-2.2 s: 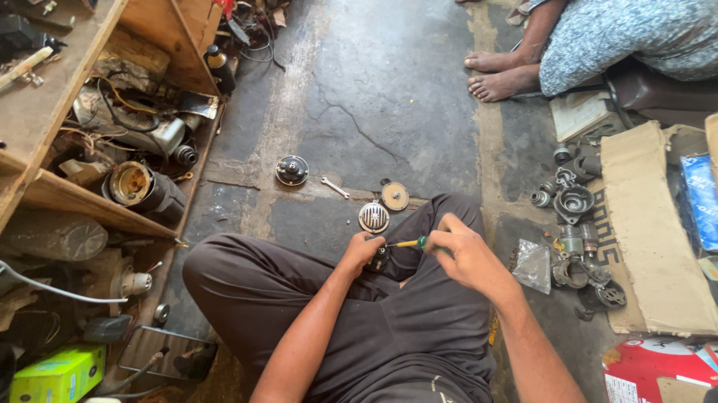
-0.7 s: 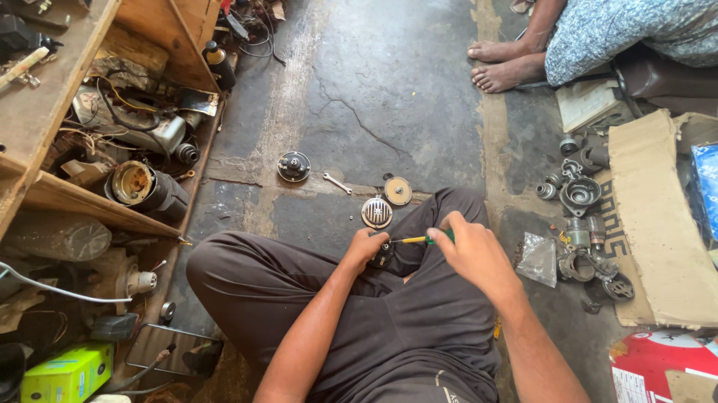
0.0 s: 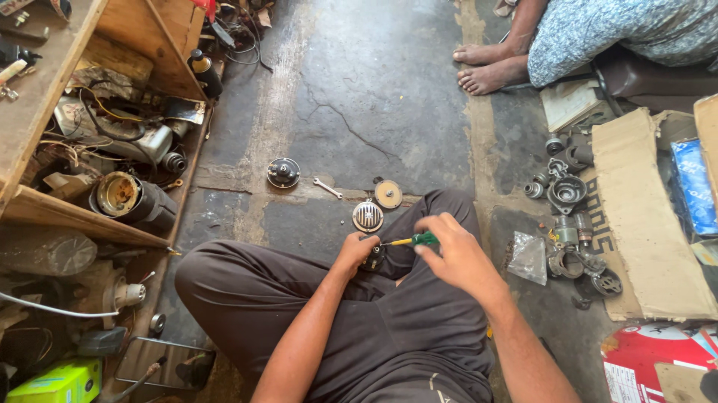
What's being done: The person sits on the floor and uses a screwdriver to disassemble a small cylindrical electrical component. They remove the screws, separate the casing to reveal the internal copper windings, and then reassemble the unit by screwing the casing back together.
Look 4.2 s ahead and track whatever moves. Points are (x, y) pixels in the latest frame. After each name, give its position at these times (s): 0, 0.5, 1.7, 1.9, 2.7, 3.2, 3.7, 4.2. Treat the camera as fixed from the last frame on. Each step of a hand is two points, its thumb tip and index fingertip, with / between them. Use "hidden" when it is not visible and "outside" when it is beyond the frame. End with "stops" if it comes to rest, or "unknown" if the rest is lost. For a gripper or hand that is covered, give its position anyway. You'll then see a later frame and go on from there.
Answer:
green-handled screwdriver: (411, 241) (410, 243) (414, 237) (420, 246) (413, 246) (413, 246) (413, 252) (417, 228)
right hand: (421, 245)/(425, 233) (418, 243)/(425, 227) (416, 238)/(421, 223) (401, 239)/(406, 234) (397, 247)/(402, 241) (397, 247)/(398, 244) (396, 248)/(398, 246) (402, 233)/(405, 228)

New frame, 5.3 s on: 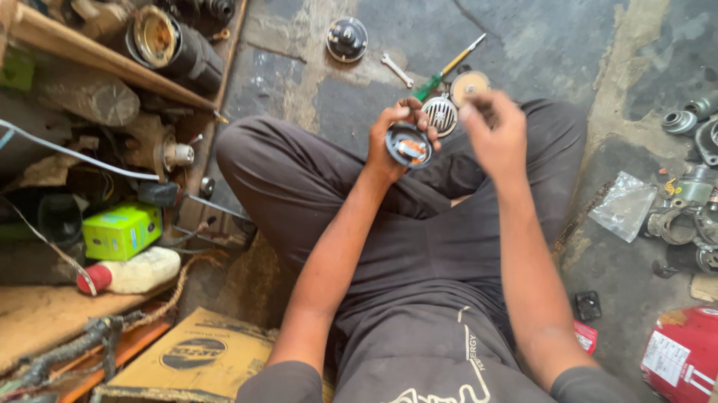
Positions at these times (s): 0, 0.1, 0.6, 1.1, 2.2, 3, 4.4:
round black horn casing with orange insert: (409, 146) (414, 145) (431, 143) (433, 142) (439, 147) (430, 143) (424, 138)
small metal contact strip: (409, 148) (415, 148) hidden hidden (449, 157) (471, 155) (436, 146)
left hand: (402, 109)/(418, 103) (411, 106)/(421, 105) (418, 114)/(439, 123) (423, 116)/(445, 122) (430, 122)/(450, 130) (415, 114)/(443, 120) (408, 109)/(438, 114)
right hand: (463, 109)/(467, 96) (435, 152)/(438, 137) (426, 154)/(431, 146) (439, 148)/(441, 140) (429, 156)/(440, 152) (482, 144)/(477, 131) (439, 146)/(439, 157)

